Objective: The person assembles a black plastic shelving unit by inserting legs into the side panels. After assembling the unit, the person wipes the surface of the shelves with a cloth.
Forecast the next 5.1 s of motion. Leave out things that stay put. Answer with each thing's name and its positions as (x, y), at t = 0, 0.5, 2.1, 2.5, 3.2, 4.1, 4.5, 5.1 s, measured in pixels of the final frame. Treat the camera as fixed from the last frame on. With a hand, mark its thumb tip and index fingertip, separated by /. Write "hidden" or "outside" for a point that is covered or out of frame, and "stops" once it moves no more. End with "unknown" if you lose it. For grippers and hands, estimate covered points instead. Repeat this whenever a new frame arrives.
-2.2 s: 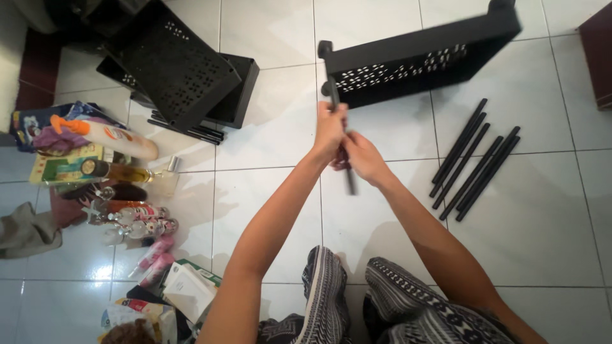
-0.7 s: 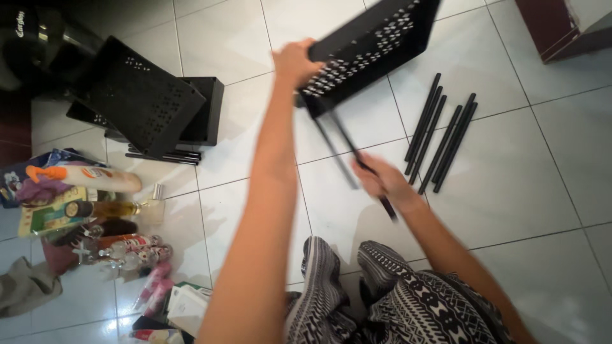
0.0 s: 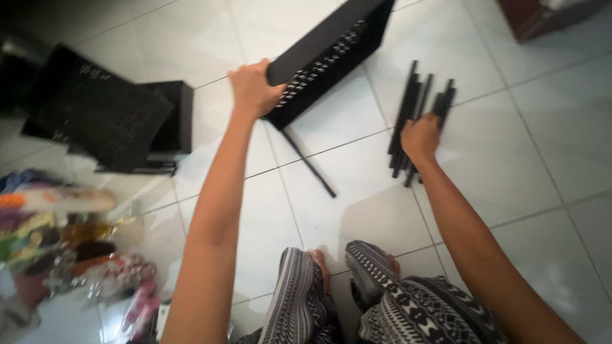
black perforated tray with caster wheels: (325, 59) (320, 70) (345, 75) (302, 78) (318, 61) (268, 73) (284, 108) (260, 151)
black plastic rod: (309, 163) (297, 160) (328, 185) (318, 156) (273, 153) (415, 130) hidden hidden
left hand: (290, 80)/(273, 77) (275, 74)/(269, 71) (279, 55)/(279, 60) (244, 50)/(246, 59) (287, 45)/(282, 50) (201, 96)/(211, 103) (219, 150)/(231, 158) (189, 219)/(186, 225)
right hand: (409, 120)/(426, 116) (302, 151)/(308, 149) (314, 156)/(312, 164) (311, 148)/(320, 153) (289, 143)/(296, 143) (425, 119)/(426, 121) (406, 122)/(418, 123) unknown

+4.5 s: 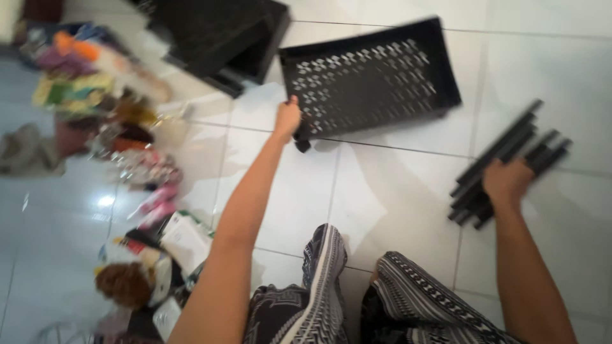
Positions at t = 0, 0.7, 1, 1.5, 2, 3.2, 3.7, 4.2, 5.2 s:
black perforated tray with caster wheels: (368, 82) (327, 114) (322, 123) (322, 123) (322, 123) (320, 119) (338, 116) (347, 125) (349, 136)
beige cleaning cloth: (32, 153) (32, 153) (32, 153) (32, 153) (37, 158) (329, 109) (308, 80) (252, 130) (260, 183)
left hand: (294, 95)/(300, 109) (239, 149)/(233, 153) (93, 154)/(97, 159) (69, 172)/(53, 161) (77, 170)/(70, 169) (222, 142)/(206, 130) (229, 139)/(220, 129) (224, 133)/(222, 122) (232, 140)/(234, 129)

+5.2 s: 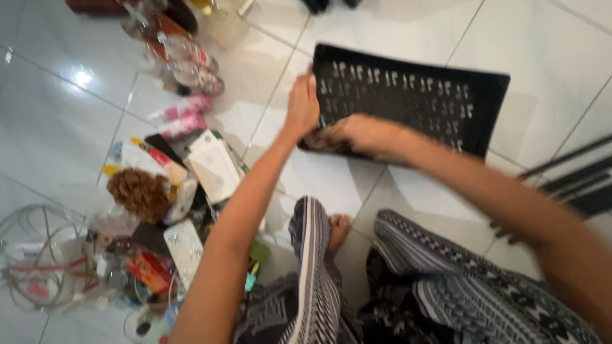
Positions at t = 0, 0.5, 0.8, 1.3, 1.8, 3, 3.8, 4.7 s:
black perforated tray with caster wheels: (405, 107) (411, 112) (403, 122) (417, 120) (415, 96) (413, 117) (413, 104) (398, 96)
beige cleaning cloth: (330, 140) (352, 107) (428, 109) (479, 100) (385, 83) (376, 105) (367, 137) (476, 133)
left hand: (308, 75)/(310, 61) (317, 80)/(317, 65) (318, 79)/(320, 64) (328, 98)/(328, 81) (325, 95)/(320, 78) (321, 91)/(324, 81) (318, 80)/(321, 69) (314, 79)/(313, 63)
right hand: (353, 145)/(332, 146) (352, 93)/(339, 75) (405, 122)/(386, 100) (468, 83)/(474, 75) (348, 90)/(347, 76) (343, 114)/(329, 98) (339, 153)/(326, 141) (477, 135)/(459, 130)

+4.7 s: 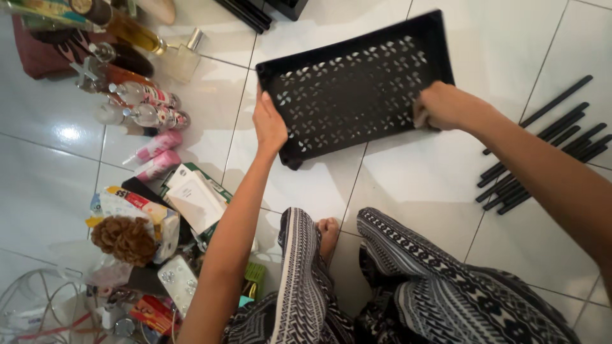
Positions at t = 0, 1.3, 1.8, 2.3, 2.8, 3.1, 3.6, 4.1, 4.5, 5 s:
black perforated tray with caster wheels: (356, 91) (396, 131) (390, 134) (382, 146) (383, 143) (382, 141) (380, 131) (384, 101) (389, 112) (401, 104)
beige cleaning cloth: (426, 113) (405, 58) (346, 87) (339, 82) (341, 119) (351, 91) (370, 174) (337, 47) (414, 124) (378, 52)
left hand: (263, 94)/(262, 78) (363, 44)/(362, 55) (318, 41)/(342, 58) (311, 35)/(341, 62) (340, 62)/(334, 70) (344, 61)/(337, 71) (340, 58)/(340, 59) (293, 62)/(294, 60) (302, 57)/(304, 56) (307, 73)/(308, 71)
right hand: (433, 113)/(416, 112) (394, 65)/(400, 42) (330, 97)/(326, 83) (344, 98)/(334, 90) (350, 133)/(331, 132) (332, 107)/(321, 94) (369, 182)/(357, 185) (336, 62)/(327, 40) (416, 133)/(420, 112) (360, 69)/(359, 50)

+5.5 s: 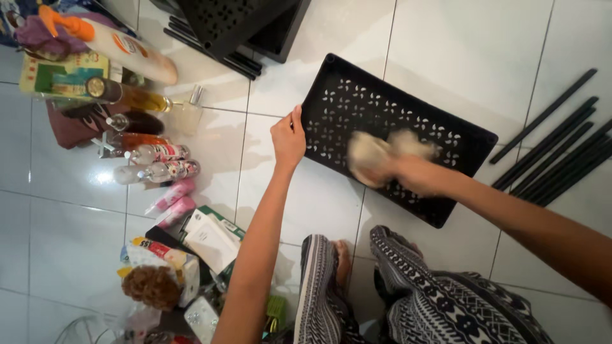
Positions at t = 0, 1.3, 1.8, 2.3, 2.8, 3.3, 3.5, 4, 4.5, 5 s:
black perforated tray with caster wheels: (392, 139) (394, 110) (397, 119) (394, 121) (396, 120) (394, 138) (398, 137) (384, 137) (397, 154) (406, 201)
beige cleaning cloth: (382, 156) (450, 92) (411, 130) (428, 110) (342, 139) (336, 180) (338, 199) (481, 142) (376, 127) (361, 137)
left hand: (297, 105)/(300, 111) (310, 124)/(300, 100) (309, 126)/(299, 103) (305, 133)/(296, 112) (303, 130)/(295, 109) (297, 131)/(286, 115) (297, 122)/(287, 105) (295, 123)/(283, 103) (302, 126)/(297, 110) (333, 128)/(339, 118)
right hand: (389, 171)/(371, 171) (458, 95)/(461, 91) (423, 140)/(417, 140) (403, 100)/(417, 84) (333, 125)/(331, 122) (317, 163)/(317, 163) (338, 206)/(335, 200) (475, 154)/(471, 154) (365, 144)/(350, 147) (365, 151)/(361, 147)

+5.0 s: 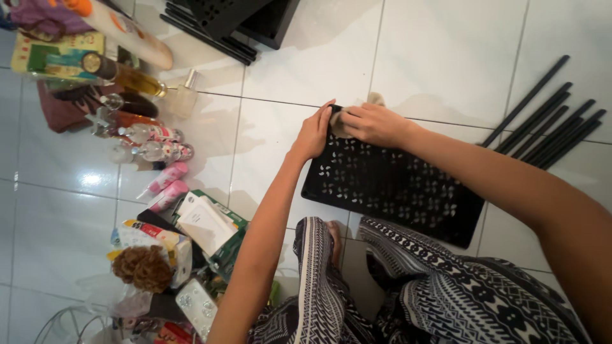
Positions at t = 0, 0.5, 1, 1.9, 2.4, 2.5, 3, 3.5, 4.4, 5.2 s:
black perforated tray with caster wheels: (397, 179) (390, 149) (382, 134) (410, 86) (426, 90) (418, 101) (431, 86) (367, 90) (412, 84) (378, 85)
beige cleaning cloth: (354, 117) (468, 103) (516, 99) (423, 63) (509, 31) (481, 39) (350, 179) (544, 98) (524, 69) (471, 71)
left hand: (327, 108)/(332, 101) (300, 105)/(304, 97) (363, 193)/(361, 181) (364, 73)/(363, 73) (384, 90)/(369, 75) (374, 81)/(373, 74) (391, 96)/(384, 104) (369, 71)/(353, 71) (451, 68)/(421, 89) (304, 92)/(297, 111)
right hand: (357, 131)/(353, 127) (461, 117)/(451, 110) (549, 63)/(547, 52) (411, 58)/(430, 34) (511, 11)/outside (464, 44)/(477, 32) (349, 192)/(359, 186) (593, 76)/(593, 59) (532, 55)/(521, 47) (462, 43)/(479, 25)

